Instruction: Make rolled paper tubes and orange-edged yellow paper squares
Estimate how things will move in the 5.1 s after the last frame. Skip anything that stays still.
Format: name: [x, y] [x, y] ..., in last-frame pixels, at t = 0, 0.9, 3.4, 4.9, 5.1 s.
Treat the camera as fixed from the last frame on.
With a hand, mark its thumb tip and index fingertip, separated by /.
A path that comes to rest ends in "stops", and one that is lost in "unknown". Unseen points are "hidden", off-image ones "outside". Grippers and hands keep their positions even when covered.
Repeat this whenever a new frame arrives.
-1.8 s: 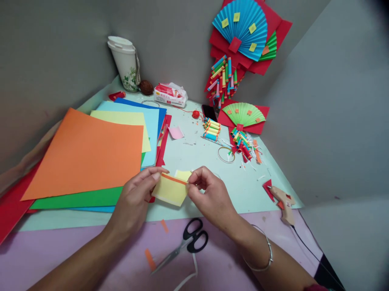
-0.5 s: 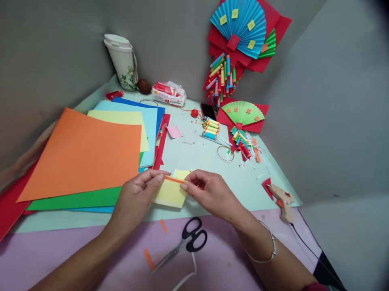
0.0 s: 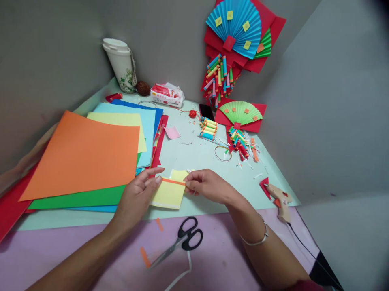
yellow paper square: [168, 195] [171, 198] [160, 204] stops
long orange paper strip: [174, 182] [174, 185] [172, 171] [168, 166] [170, 167]
black-handled scissors: [180, 241] [180, 241] hidden [194, 202] [191, 204]
left hand: [165, 176]/[164, 171] [167, 180]/[168, 179] [167, 180]/[166, 188] [165, 175]/[163, 184] [165, 176]/[162, 186]

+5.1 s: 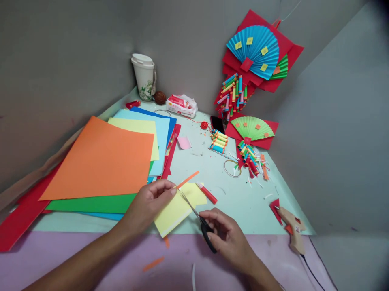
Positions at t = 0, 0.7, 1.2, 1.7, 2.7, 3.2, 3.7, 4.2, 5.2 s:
yellow paper square: [171, 215] [175, 223] [175, 224] [174, 225] [173, 202] [182, 201] [185, 207] [180, 211] [184, 214]
long orange paper strip: [187, 180] [193, 189] [194, 190] [186, 188] stops
left hand: [180, 189]/[175, 198] [184, 196]/[180, 205] [185, 197]/[180, 207] [185, 197]/[180, 207] [175, 182]/[173, 187] [179, 189]/[176, 189] [182, 195]/[179, 200] [183, 200]/[182, 205] [183, 202]/[183, 209]
right hand: [206, 235]/[198, 218] [205, 238]/[196, 218] [205, 238]/[196, 219] [205, 236]/[196, 218] [212, 221]/[204, 209] [189, 193]/[189, 189] [190, 194]/[187, 190] [188, 201]/[181, 202] [188, 199]/[183, 202]

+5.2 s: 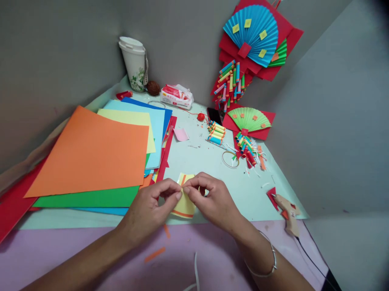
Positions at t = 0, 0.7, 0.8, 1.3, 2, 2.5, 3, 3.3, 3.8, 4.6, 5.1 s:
yellow paper square: [184, 205] [183, 203] [181, 202] [168, 179] [165, 173] [166, 177] [171, 187] [171, 188] [171, 189] stops
long orange paper strip: [184, 179] [184, 179] [184, 179] [182, 184] [181, 188] [192, 162] [174, 180] stops
white tape backing strip: hidden [190, 183] [194, 183] [210, 264] stops
left hand: [182, 193]/[183, 200] [177, 185]/[175, 190] [175, 183]/[173, 188] [159, 168]/[158, 169] [157, 164]/[154, 166] [159, 167]/[157, 166] [167, 174]/[167, 175] [168, 175]/[168, 177] stops
right hand: [187, 189]/[181, 193] [195, 184]/[193, 186] [201, 181]/[200, 185] [204, 223]/[203, 223] [191, 182]/[185, 181] [203, 172]/[199, 173] [189, 188]/[185, 191] stops

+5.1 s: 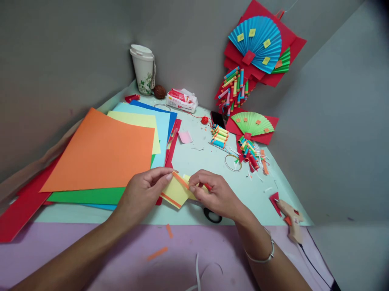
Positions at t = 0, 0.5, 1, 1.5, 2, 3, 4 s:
right hand: [194, 190]/[191, 193] [194, 190]/[190, 193] [192, 189]/[189, 194] [186, 187]/[188, 192] stops

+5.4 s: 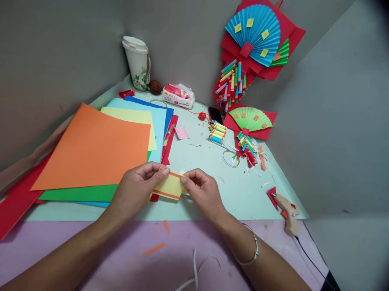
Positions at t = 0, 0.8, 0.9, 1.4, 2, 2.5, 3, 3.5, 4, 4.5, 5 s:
yellow paper square: [170, 185] [168, 183] [167, 188] [162, 183] [162, 181] [162, 182] [164, 183] [164, 184] [169, 188] [174, 193] [175, 194]
long orange paper strip: [174, 175] [174, 172] [174, 177] [155, 171] [152, 170] [152, 171] [151, 172] [151, 172] hidden hidden hidden
short orange paper strip: [166, 226] [166, 226] [166, 226] [167, 228] [166, 230] [165, 228] [164, 225] [173, 200] [183, 174] [180, 175] [180, 176]
left hand: [171, 170]/[167, 176] [169, 166]/[169, 173] [172, 171]/[171, 171] [170, 168]/[165, 168] [169, 168]/[164, 169] [171, 169]/[163, 170] [170, 169]/[166, 169] [171, 169]/[166, 169] [172, 170]/[168, 172] [177, 178]/[176, 178] [181, 180]/[178, 179]
right hand: [182, 179]/[183, 183] [182, 178]/[183, 183] [180, 180]/[181, 185] [168, 222]/[169, 209] [167, 224]/[167, 220] [164, 227]/[166, 226] [167, 230]/[167, 226] [168, 231]/[167, 233] [187, 172]/[187, 174] [186, 174]/[185, 176] [185, 175]/[185, 177]

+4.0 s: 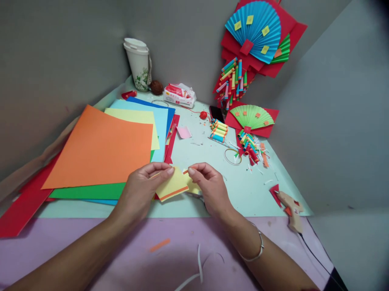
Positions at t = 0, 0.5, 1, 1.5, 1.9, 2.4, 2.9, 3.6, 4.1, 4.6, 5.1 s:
yellow paper square: [173, 185] [178, 191] [179, 191] [179, 193] [179, 194] [178, 194] [178, 195] [178, 195] [177, 194] stops
left hand: [175, 168]/[171, 170] [181, 175]/[179, 176] [184, 177]/[181, 177] [184, 177]/[182, 176] [185, 178]/[183, 177] [184, 178]/[183, 177] [184, 178]/[183, 177] [184, 178]/[182, 179] [183, 178]/[182, 180] stops
right hand: [190, 169]/[190, 172] [188, 172]/[188, 174] [188, 172]/[188, 175] [188, 174]/[188, 176] [187, 175]/[188, 176] [187, 175]/[188, 177] [187, 176]/[188, 178] [186, 177]/[188, 178] [185, 176]/[186, 175] [184, 179]/[184, 181] [185, 178]/[183, 181]

